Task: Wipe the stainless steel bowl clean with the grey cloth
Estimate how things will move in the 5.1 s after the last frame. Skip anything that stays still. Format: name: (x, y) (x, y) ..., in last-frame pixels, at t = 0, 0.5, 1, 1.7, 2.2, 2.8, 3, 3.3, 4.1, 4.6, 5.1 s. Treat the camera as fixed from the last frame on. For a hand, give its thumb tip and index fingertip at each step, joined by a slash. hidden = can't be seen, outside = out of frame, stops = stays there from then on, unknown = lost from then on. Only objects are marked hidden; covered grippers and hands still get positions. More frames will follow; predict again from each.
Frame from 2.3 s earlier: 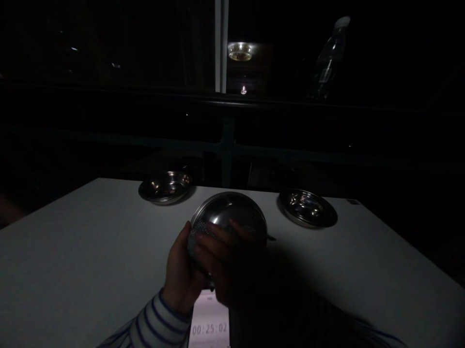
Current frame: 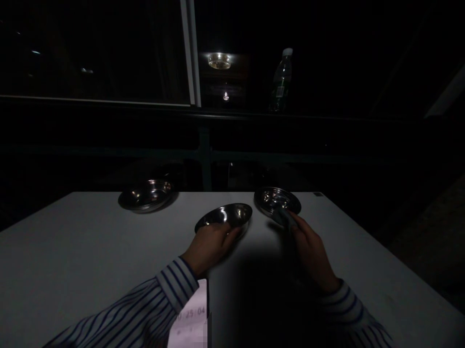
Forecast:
grey cloth: (284, 218) (275, 230) (270, 235) (246, 215) (238, 205) (244, 218) (244, 221) (243, 214) (236, 208) (253, 207) (267, 211)
left hand: (239, 230)/(236, 238) (247, 246)/(237, 243) (261, 218)/(259, 219) (234, 194)/(231, 201) (234, 193)/(230, 199) (233, 205)/(229, 205) (238, 211)/(240, 204) (234, 199)/(233, 210) (229, 196)/(230, 206) (220, 200)/(224, 207) (239, 220)/(241, 197)
right hand: (291, 222)/(282, 211) (284, 224)/(275, 217) (275, 222)/(265, 214) (257, 204)/(250, 196) (242, 216)/(238, 201) (259, 202)/(252, 197) (256, 204)/(249, 201) (253, 201)/(250, 190) (247, 204)/(239, 203) (285, 184)/(278, 179) (292, 183)/(283, 176)

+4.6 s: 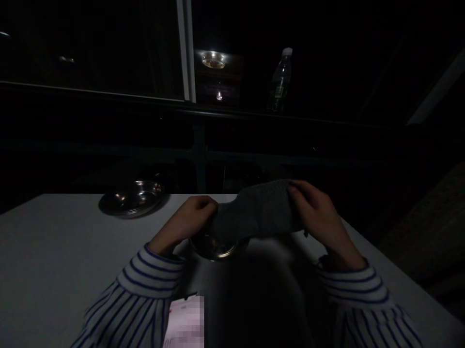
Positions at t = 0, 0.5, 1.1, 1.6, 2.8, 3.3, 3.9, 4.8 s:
grey cloth: (254, 213) (273, 218) (279, 220) (275, 217) (239, 234) (243, 221) stops
left hand: (218, 206)/(221, 213) (241, 229)/(241, 202) (257, 234)/(254, 214) (261, 244)/(266, 227) (230, 197)/(229, 212) (209, 190)/(205, 191) (205, 199)/(204, 193) (217, 196)/(214, 202)
right hand: (289, 187)/(281, 182) (302, 188)/(291, 180) (292, 184)/(287, 177) (288, 183)/(286, 175) (266, 205)/(259, 209) (289, 198)/(286, 191) (287, 204)/(281, 196) (274, 197)/(271, 196)

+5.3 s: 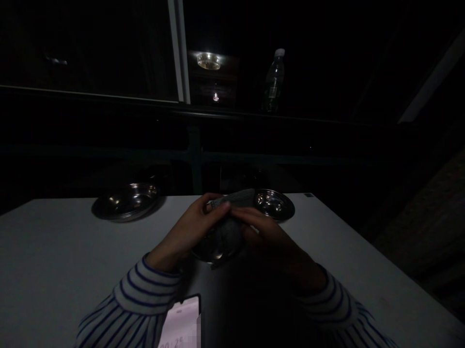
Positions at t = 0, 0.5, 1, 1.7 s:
grey cloth: (231, 218) (228, 227) (237, 235) (236, 221)
left hand: (232, 204)/(228, 200) (215, 210)/(223, 204) (236, 232)/(239, 230) (224, 202)/(227, 199)
right hand: (241, 229)/(223, 211) (253, 209)/(251, 195) (242, 224)/(237, 218) (252, 219)/(244, 208)

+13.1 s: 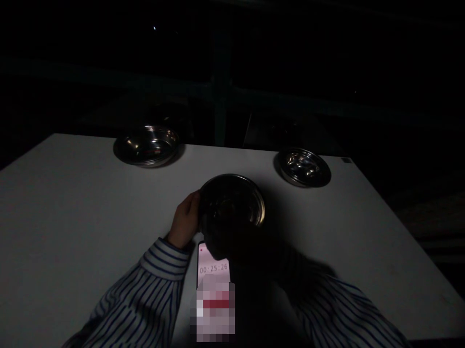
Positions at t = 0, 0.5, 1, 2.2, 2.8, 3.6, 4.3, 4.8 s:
stainless steel bowl: (232, 207) (230, 208) (227, 207) (224, 205) (224, 206) stops
grey cloth: (217, 232) (221, 228) hidden (216, 230) (204, 229) (219, 231) (221, 233) (217, 234)
left hand: (200, 195)/(206, 192) (200, 191)/(204, 189) (199, 190)/(203, 188) (195, 195)/(201, 194) (196, 193)/(201, 188) (194, 192)/(196, 188) (193, 193)/(197, 190) (190, 194)/(190, 188)

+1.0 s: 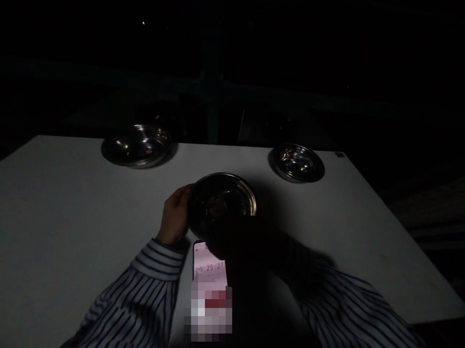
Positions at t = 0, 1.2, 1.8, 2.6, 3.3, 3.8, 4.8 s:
grey cloth: hidden (211, 228) (199, 227) (214, 229) (216, 231) (212, 232) (204, 235)
left hand: (193, 188)/(197, 186) (188, 194)/(195, 192) (190, 191)/(195, 187) (187, 190)/(190, 186) (187, 192)/(191, 188) (184, 192)/(184, 187) (185, 191)/(188, 186)

